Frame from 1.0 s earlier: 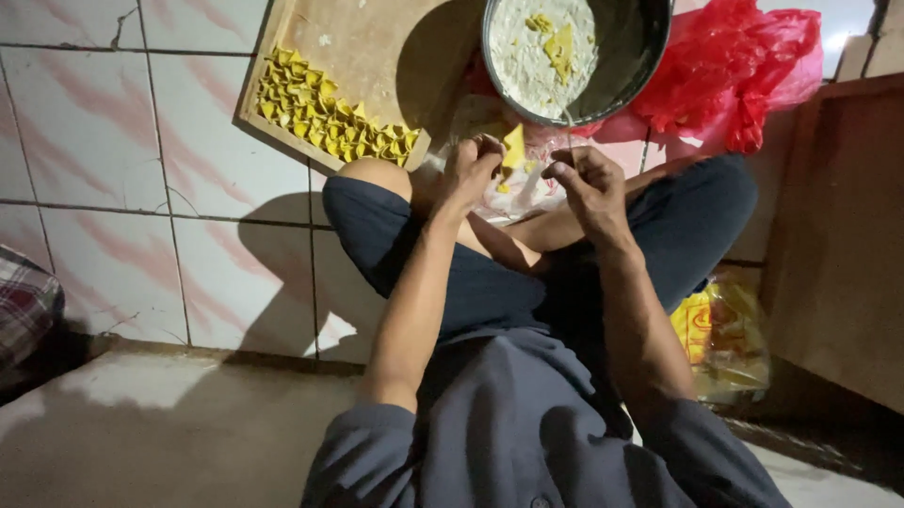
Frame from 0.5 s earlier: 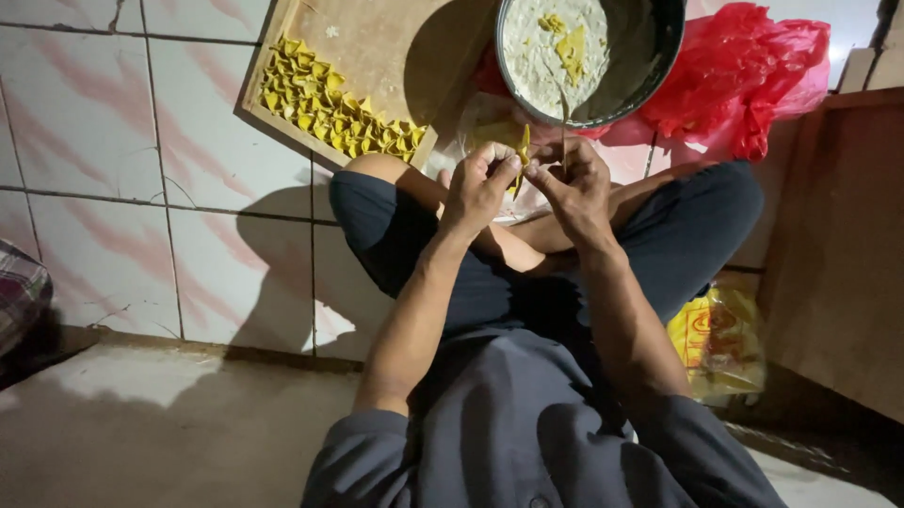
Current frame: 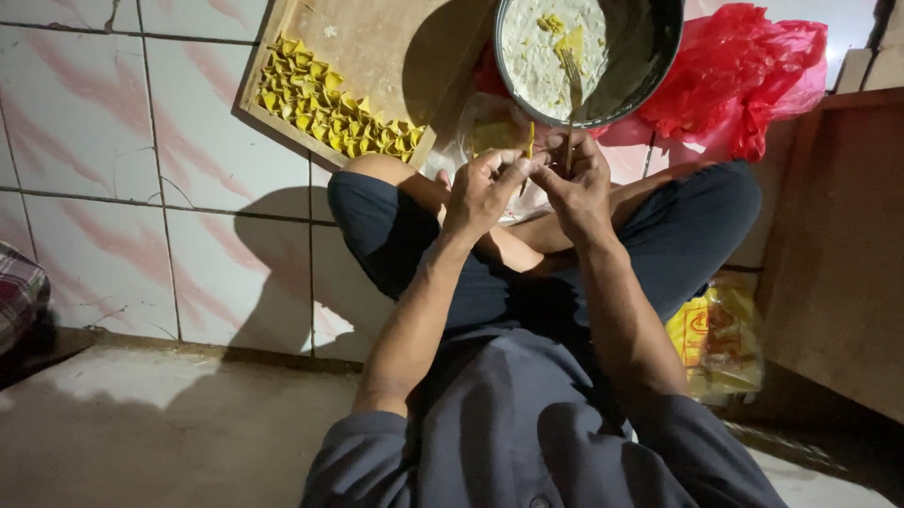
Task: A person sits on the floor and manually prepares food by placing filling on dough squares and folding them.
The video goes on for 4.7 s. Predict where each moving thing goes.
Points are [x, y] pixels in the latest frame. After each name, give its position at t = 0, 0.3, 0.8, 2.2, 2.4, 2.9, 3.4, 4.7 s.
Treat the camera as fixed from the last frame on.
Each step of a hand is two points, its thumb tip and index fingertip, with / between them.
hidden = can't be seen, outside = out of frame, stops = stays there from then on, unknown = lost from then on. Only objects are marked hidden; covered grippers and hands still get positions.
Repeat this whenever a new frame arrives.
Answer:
metal fork: [573, 107] [577, 111] [560, 129] hidden hidden [612, 100] [574, 109] [583, 91]
yellow dough square: [530, 147] [530, 156] [525, 152] [448, 127] [477, 125] [477, 111] [489, 99] [488, 98]
yellow dough square: hidden hidden hidden [561, 161] [493, 146] hidden hidden hidden
left hand: [526, 166]/[527, 164] [524, 169]/[521, 168] [522, 165]/[525, 167] [432, 125]/[427, 125] [471, 133]/[468, 130] [462, 101]/[464, 99] [473, 84]/[477, 87] [467, 89]/[475, 85]
right hand: [528, 165]/[550, 142] [530, 168]/[552, 142] [535, 160]/[540, 156] [568, 157]/[574, 160] [538, 149]/[535, 134] [603, 117]/[596, 106] [615, 129]/[618, 128] [583, 102]/[571, 92]

